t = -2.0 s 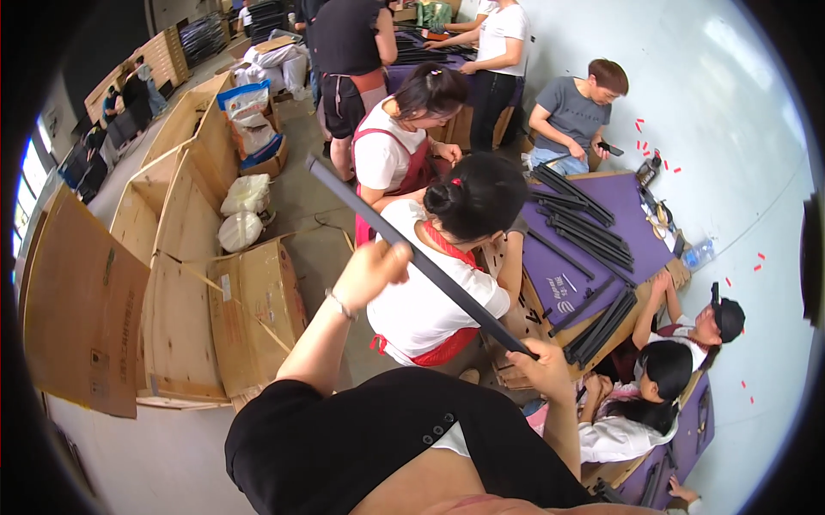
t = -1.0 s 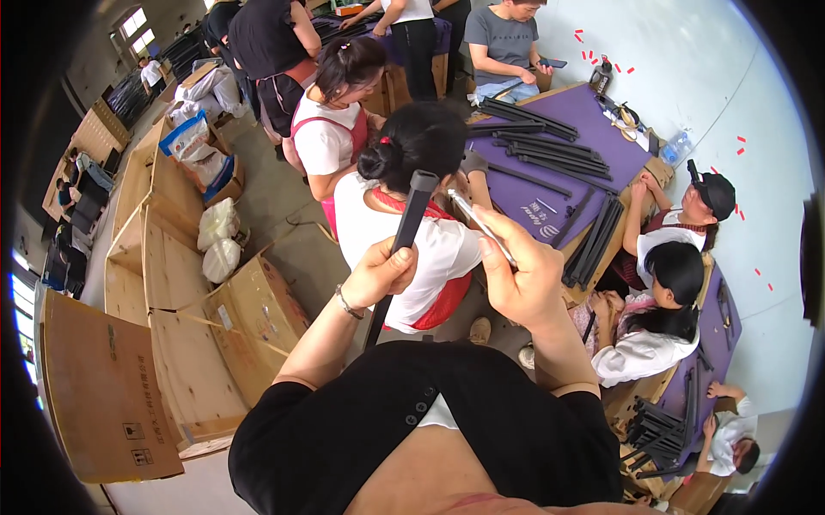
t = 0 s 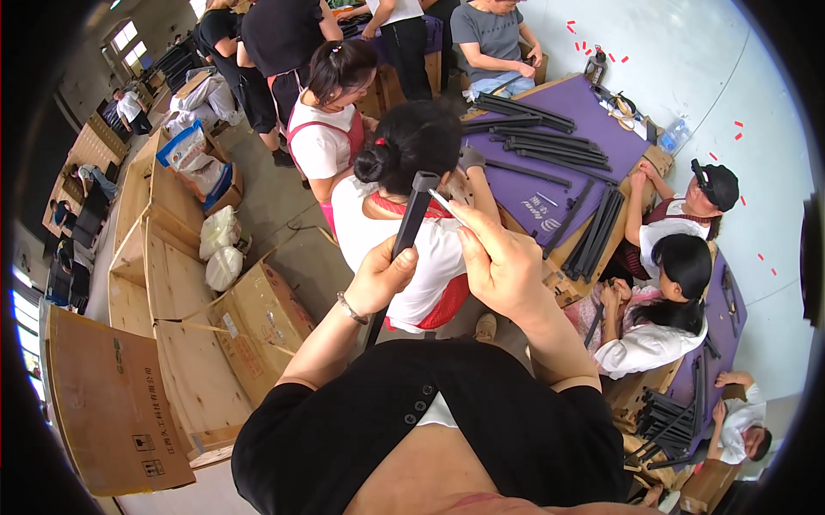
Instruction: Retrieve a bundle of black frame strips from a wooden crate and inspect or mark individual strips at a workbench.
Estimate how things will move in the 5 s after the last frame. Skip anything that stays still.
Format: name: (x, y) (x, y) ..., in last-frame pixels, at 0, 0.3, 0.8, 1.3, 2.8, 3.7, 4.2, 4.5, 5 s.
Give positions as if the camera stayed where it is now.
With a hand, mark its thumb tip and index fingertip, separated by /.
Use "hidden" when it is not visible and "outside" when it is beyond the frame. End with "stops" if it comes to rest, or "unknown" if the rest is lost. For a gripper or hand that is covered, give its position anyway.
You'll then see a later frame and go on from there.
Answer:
black frame strip: (400, 254) (393, 254) (387, 255) (387, 250) (350, 232) (297, 214) (285, 251) (286, 276) (268, 247)
thin silver metal tool: (459, 215) (453, 208) (439, 208) (449, 203) (494, 254) (449, 246) (446, 229) stops
left hand: (412, 253)/(413, 265) (414, 247)/(404, 252) (405, 245)/(394, 248) (404, 240)/(393, 240) (206, 190)/(225, 198) (271, 181)/(298, 220) (273, 231)/(320, 255) (295, 252)/(334, 267) (276, 212)/(319, 244)
right hand: (465, 231)/(456, 206) (462, 218)/(455, 197) (442, 222)/(439, 196) (455, 205)/(441, 191) (490, 270)/(481, 277) (461, 263)/(452, 237) (449, 242)/(446, 222) (463, 224)/(445, 216) (458, 227)/(436, 222)

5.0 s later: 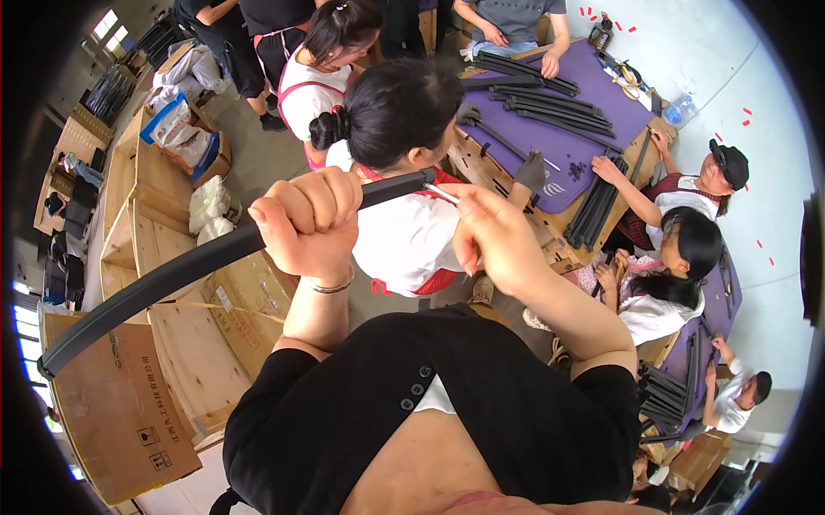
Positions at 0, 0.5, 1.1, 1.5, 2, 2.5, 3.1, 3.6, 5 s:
black frame strip: (245, 241) (239, 219) (407, 117) (476, 174) (504, 196) (559, 175) (569, 171) (567, 153) (589, 163)
thin silver metal tool: (450, 198) (477, 225) (551, 181) (608, 150) (579, 233) (594, 248) (602, 237) (599, 232) hidden
left hand: (250, 200)/(305, 229) (252, 172)/(294, 208) (413, 197)/(391, 231) (432, 255)/(401, 271) (475, 226)/(465, 237) (553, 185)/(545, 196) (566, 181)/(554, 185) (559, 161)/(550, 158) (586, 136)/(578, 147)
right hand: (464, 201)/(438, 193) (494, 252)/(481, 228) (555, 209)/(555, 186) (604, 176)/(612, 154) (579, 240)/(580, 235) (595, 251)/(593, 250) (604, 240)/(602, 239) (601, 234)/(599, 234) (652, 155)/(651, 146)

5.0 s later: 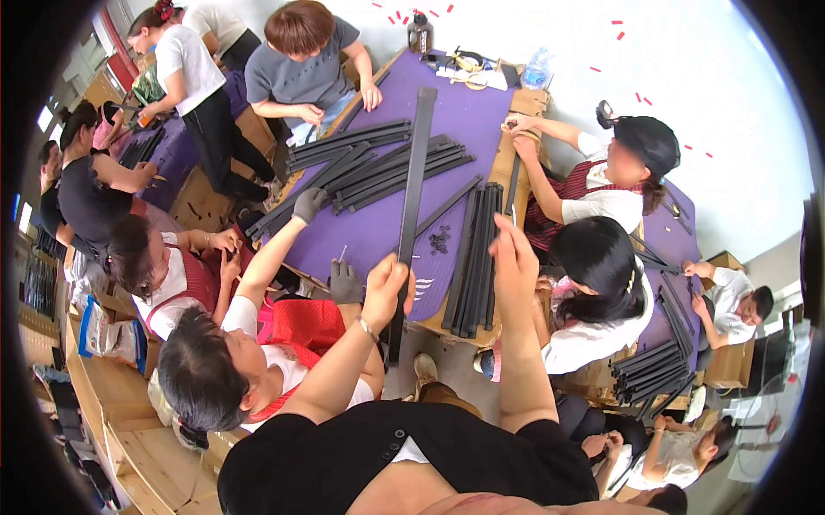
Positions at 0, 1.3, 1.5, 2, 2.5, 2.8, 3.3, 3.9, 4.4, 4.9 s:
black frame strip: (410, 221) (283, 513) (281, 508) (274, 488) (273, 487) (260, 486) (200, 496) (223, 495) (311, 514) (291, 504)
thin silver metal tool: hidden outside outside (291, 511) (277, 505) (265, 499) outside (359, 476) (342, 492) (317, 513)
left hand: (403, 263)/(401, 278) (275, 513)/(298, 504) (283, 513)/(293, 496) (285, 484)/(272, 476) (284, 484)/(272, 477) (269, 481)/(256, 474) (162, 476)/(169, 473) (166, 504)/(165, 496) (318, 512)/(301, 492) (290, 502)/(306, 500)
right hand: (505, 234)/(500, 215) outside outside (306, 514)/(291, 512) (286, 513)/(268, 497) (281, 512)/(267, 491) outside (341, 463)/(340, 465) (336, 492)/(343, 488) outside/(307, 504)

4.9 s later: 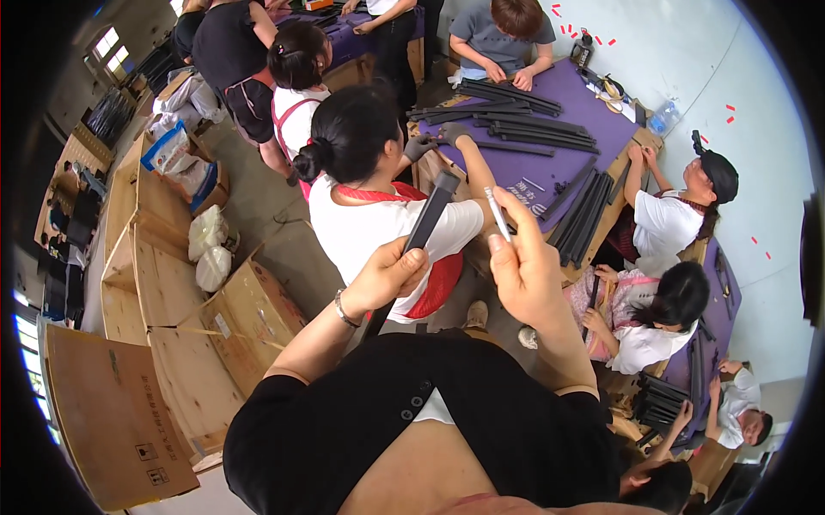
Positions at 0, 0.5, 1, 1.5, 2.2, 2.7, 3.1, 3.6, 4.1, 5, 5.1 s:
black frame strip: (406, 261) (410, 256) (389, 255) (393, 255) (428, 209) (541, 181) (568, 198) (553, 185) (570, 200) stops
thin silver metal tool: (499, 216) (474, 218) (482, 215) (484, 217) (560, 224) (573, 208) (578, 201) (585, 221) (589, 227) (589, 238) (589, 239)
left hand: (419, 248)/(421, 269) (424, 252)/(422, 269) (419, 249)/(408, 240) (424, 248)/(411, 239) (448, 190)/(442, 197) (565, 147)/(567, 162) (542, 239)/(537, 237) (543, 206)/(535, 207) (544, 192)/(537, 193) (526, 153)/(522, 143) (527, 157)/(521, 148)
right hand: (497, 237)/(505, 192) (476, 235)/(476, 208) (497, 220)/(483, 213) (481, 230)/(473, 214) (567, 239)/(558, 217) (511, 225)/(509, 232) (567, 195)/(560, 199) (574, 219)/(574, 219) (579, 227)/(578, 225) (578, 237)/(577, 236) (579, 238)/(577, 237)

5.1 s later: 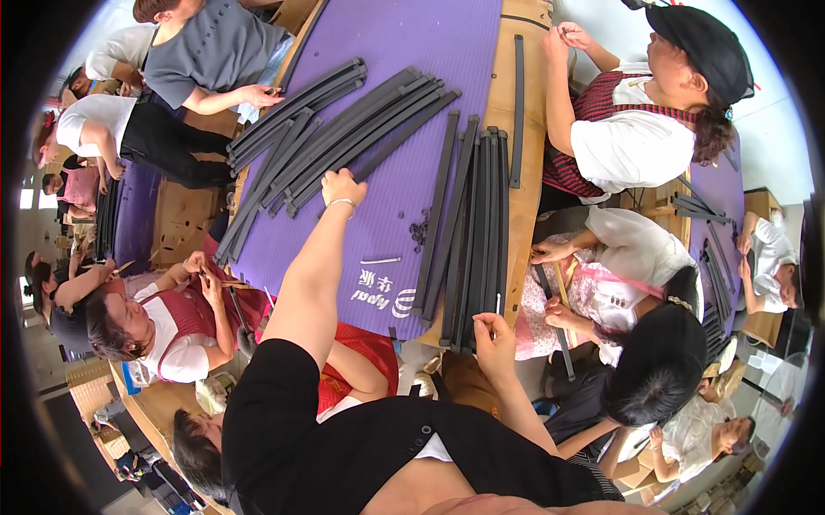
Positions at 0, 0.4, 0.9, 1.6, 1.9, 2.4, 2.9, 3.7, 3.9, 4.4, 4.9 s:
black frame strip: (383, 149) (401, 200) (404, 382) outside outside outside outside outside outside outside outside
thin silver metal tool: (496, 308) (494, 305) (457, 301) outside outside outside outside outside outside outside outside
left hand: (360, 185)/(347, 177) (406, 212)/(400, 225) (401, 403)/(403, 402) outside outside outside outside outside outside outside outside
right hand: (478, 321)/(477, 318) (473, 319)/(470, 316) (424, 330)/(418, 327) outside outside outside outside outside outside outside outside

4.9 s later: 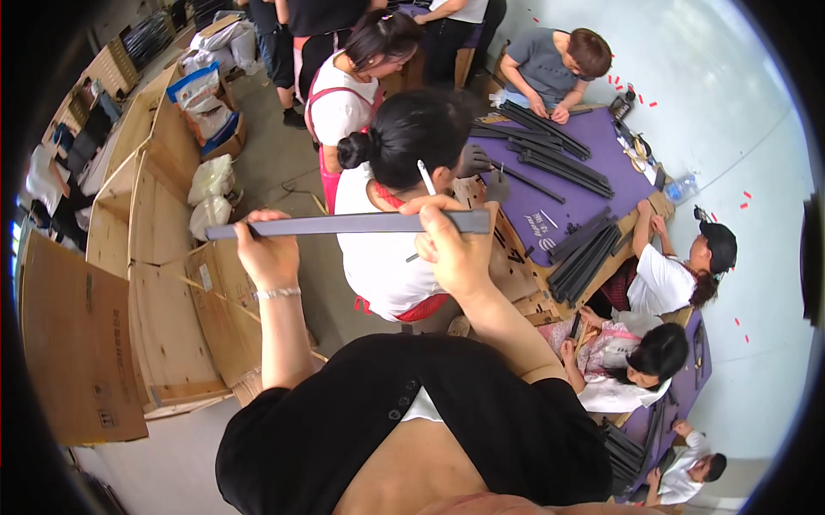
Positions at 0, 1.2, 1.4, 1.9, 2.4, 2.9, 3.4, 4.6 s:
black frame strip: (348, 224) (387, 252) (386, 254) (391, 256) (396, 259) (380, 249) (404, 244) (561, 216)
thin silver metal tool: (429, 184) (444, 205) (443, 208) (449, 210) (456, 219) (491, 205) (512, 208) (555, 230)
left hand: (232, 222)/(256, 218) (392, 261)/(389, 279) (392, 263)/(392, 278) (396, 269)/(395, 282) (405, 274)/(402, 285) (403, 248)/(390, 238) (425, 245)/(413, 237) (510, 279)/(505, 275)
right hand: (419, 218)/(406, 215) (447, 226)/(447, 187) (445, 230)/(446, 191) (454, 230)/(452, 191) (461, 239)/(457, 196) (500, 211)/(487, 196) (523, 220)/(517, 194) (537, 224)/(534, 231)

